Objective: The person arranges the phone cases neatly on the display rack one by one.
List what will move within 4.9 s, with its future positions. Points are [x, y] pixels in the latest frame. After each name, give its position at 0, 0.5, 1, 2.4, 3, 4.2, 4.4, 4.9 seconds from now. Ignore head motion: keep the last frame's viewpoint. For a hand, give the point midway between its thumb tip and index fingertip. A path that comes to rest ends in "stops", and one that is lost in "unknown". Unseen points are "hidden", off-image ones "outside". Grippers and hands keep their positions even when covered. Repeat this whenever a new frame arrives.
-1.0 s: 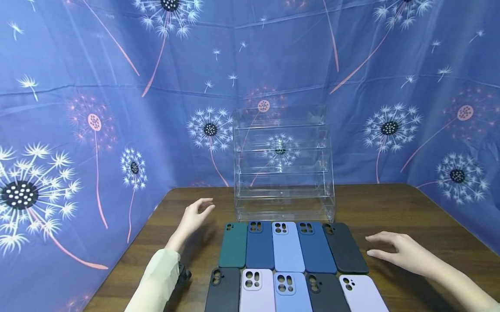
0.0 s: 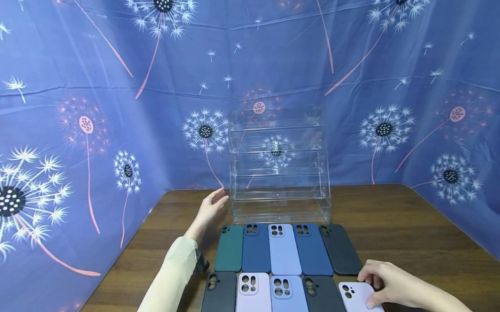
lilac phone case with small camera cutout: [361, 299] [375, 300] [396, 296] [392, 280] [387, 257] [366, 193] [360, 180] [349, 162]
right hand: [372, 296] [383, 296] [400, 286] [397, 260] [391, 232] [383, 171] [381, 158] [372, 139]

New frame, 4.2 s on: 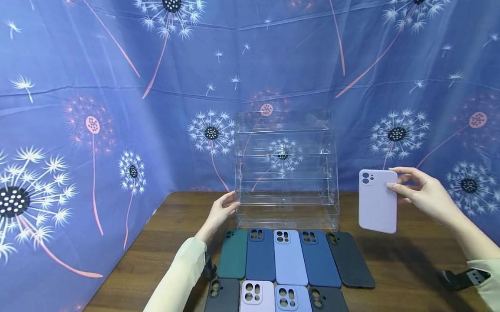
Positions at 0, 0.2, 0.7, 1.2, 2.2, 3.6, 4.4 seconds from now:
lilac phone case with small camera cutout: [377, 201] [371, 187] [360, 167] [346, 148] [332, 117] [311, 95] [302, 104]
right hand: [397, 178] [395, 165] [385, 144] [370, 127] [352, 94] [331, 80] [320, 87]

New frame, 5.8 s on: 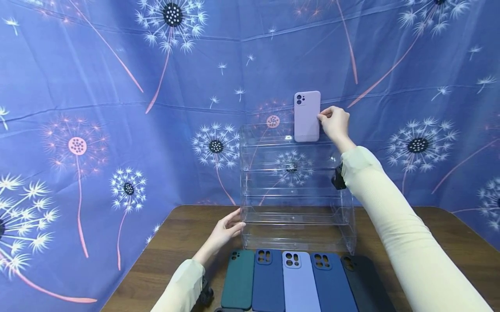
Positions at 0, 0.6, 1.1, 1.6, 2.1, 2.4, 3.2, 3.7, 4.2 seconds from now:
right hand: [327, 112] [331, 111] [337, 116] [347, 137] [348, 158] [350, 173] [356, 234] [358, 283] outside

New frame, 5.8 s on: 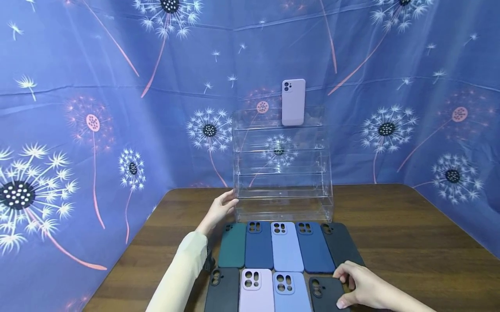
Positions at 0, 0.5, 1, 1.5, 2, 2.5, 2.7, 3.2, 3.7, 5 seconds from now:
black phone case: [328, 296] [331, 297] [333, 283] [339, 268] [338, 237] [328, 203] [326, 191] [320, 169] [313, 146] [282, 105]
right hand: [343, 296] [342, 288] [342, 259] [351, 238] [352, 209] [343, 176] [342, 165] [337, 143] [332, 124] [299, 88]

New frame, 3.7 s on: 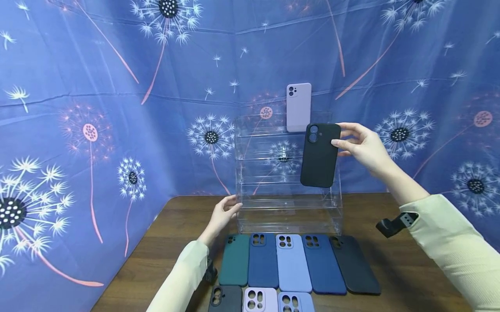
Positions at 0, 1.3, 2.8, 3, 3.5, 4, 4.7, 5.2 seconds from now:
black phone case: [320, 155] [285, 111] [265, 108] stops
right hand: [340, 132] [304, 92] [281, 93] [282, 98] [284, 102] [291, 107] [311, 115] [318, 130]

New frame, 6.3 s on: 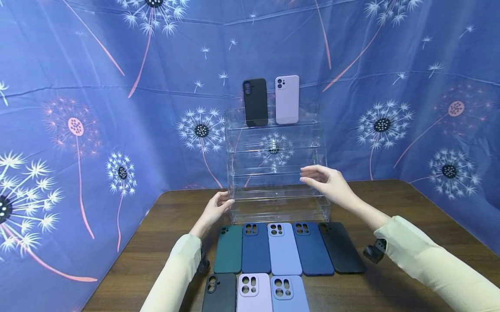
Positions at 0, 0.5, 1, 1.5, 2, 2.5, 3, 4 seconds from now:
right hand: [308, 175] [313, 201] [314, 223] [305, 245] [300, 268] [297, 287] [306, 285] [306, 297]

